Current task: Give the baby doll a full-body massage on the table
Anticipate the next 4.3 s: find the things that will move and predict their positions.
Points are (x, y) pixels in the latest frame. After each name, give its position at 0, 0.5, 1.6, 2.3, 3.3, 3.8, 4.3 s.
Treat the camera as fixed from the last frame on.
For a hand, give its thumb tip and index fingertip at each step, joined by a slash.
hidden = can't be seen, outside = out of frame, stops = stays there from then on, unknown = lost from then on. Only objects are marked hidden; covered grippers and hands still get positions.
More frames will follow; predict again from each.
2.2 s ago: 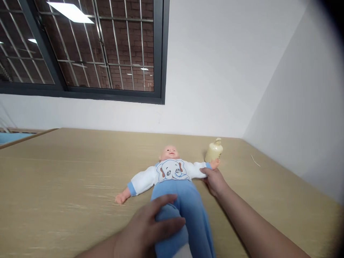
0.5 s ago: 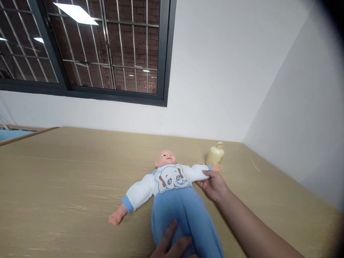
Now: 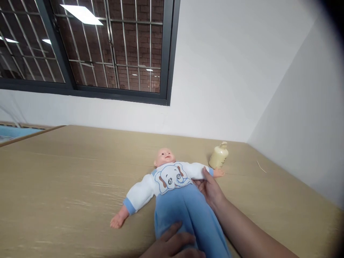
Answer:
baby doll in blue and white outfit: (175, 191) (180, 196) stops
left hand: outside/(203, 257) outside/(197, 254) outside outside outside/(192, 244) outside outside/(199, 252)
right hand: (201, 168)/(194, 167) (202, 173)/(202, 160) unknown

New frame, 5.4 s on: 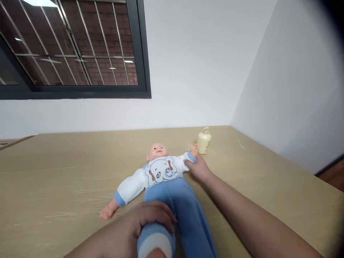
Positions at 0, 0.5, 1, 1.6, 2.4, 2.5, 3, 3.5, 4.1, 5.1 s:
left hand: outside/(175, 233) outside/(191, 246) outside/(182, 237) (164, 221)/(168, 212) outside/(192, 249) outside/(193, 246) outside/(185, 245) (168, 225)/(173, 220) outside (150, 197)/(146, 210)
right hand: (185, 160)/(184, 157) (186, 159)/(183, 156) (185, 163)/(183, 157) (181, 168)/(175, 165) (189, 158)/(186, 155) (189, 157)/(187, 154) (183, 165)/(180, 156) (182, 168)/(172, 159) (186, 161)/(186, 156) (186, 158)/(186, 155)

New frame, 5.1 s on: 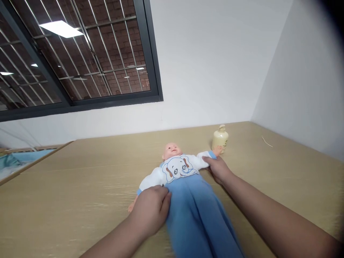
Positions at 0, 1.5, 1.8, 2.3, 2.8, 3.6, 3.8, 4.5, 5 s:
baby doll in blue and white outfit: (182, 181) (172, 179) (170, 180) (170, 180) (168, 182) stops
left hand: (169, 194)/(165, 206) (149, 165)/(147, 163) (150, 169)/(148, 168) (149, 169)/(148, 170) (149, 169)/(149, 170) (158, 172)/(152, 173) (157, 173)/(152, 173) (148, 167)/(147, 165) (154, 173)/(152, 172)

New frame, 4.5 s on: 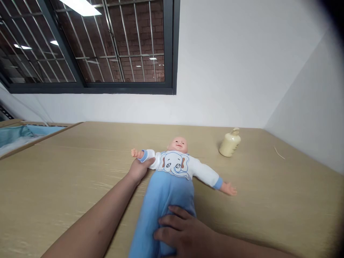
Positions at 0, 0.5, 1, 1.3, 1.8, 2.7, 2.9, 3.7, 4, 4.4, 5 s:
left hand: (155, 158)/(153, 156) (160, 164)/(157, 163) (162, 166)/(158, 164) (155, 161)/(153, 158) (155, 160)/(153, 158) (163, 168)/(157, 166) (163, 168)/(157, 166) (154, 162)/(153, 161) (154, 162)/(153, 161) (160, 164)/(158, 162) (156, 163)/(155, 163)
right hand: outside/(156, 237) (178, 215)/(173, 198) (182, 197)/(176, 189) (176, 247)/(167, 224) outside/(155, 239) (182, 190)/(175, 177) (182, 194)/(175, 185) outside/(155, 239) (172, 254)/(163, 240) (182, 200)/(175, 185) (173, 238)/(166, 212)

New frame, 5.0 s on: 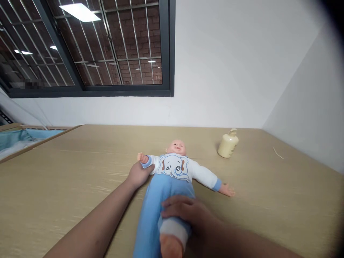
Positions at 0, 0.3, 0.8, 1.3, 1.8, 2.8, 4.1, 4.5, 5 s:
left hand: (154, 165)/(154, 165) (153, 164)/(152, 163) (153, 164)/(152, 165) (161, 169)/(156, 169) (154, 165)/(153, 165) (155, 165)/(153, 167) (152, 161)/(151, 162) (156, 165)/(154, 166) (162, 171)/(155, 169)
right hand: (170, 242)/(163, 216) outside (165, 249)/(159, 234) (184, 199)/(174, 187) (183, 229)/(168, 212) (184, 219)/(172, 198) outside (178, 243)/(165, 216) (188, 199)/(175, 182)

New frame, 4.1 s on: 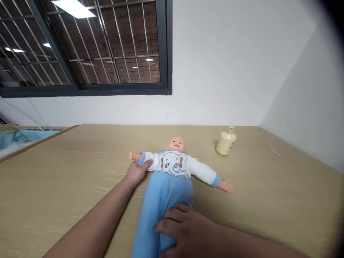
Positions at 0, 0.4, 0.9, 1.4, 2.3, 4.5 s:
left hand: (151, 160)/(150, 160) (155, 163)/(153, 165) (160, 170)/(154, 168) (153, 161)/(151, 161) (138, 158)/(137, 160) (142, 170)/(161, 171)
right hand: outside/(163, 257) (177, 239)/(164, 214) (187, 196)/(174, 179) (179, 244)/(165, 222) outside (187, 176)/(187, 159)

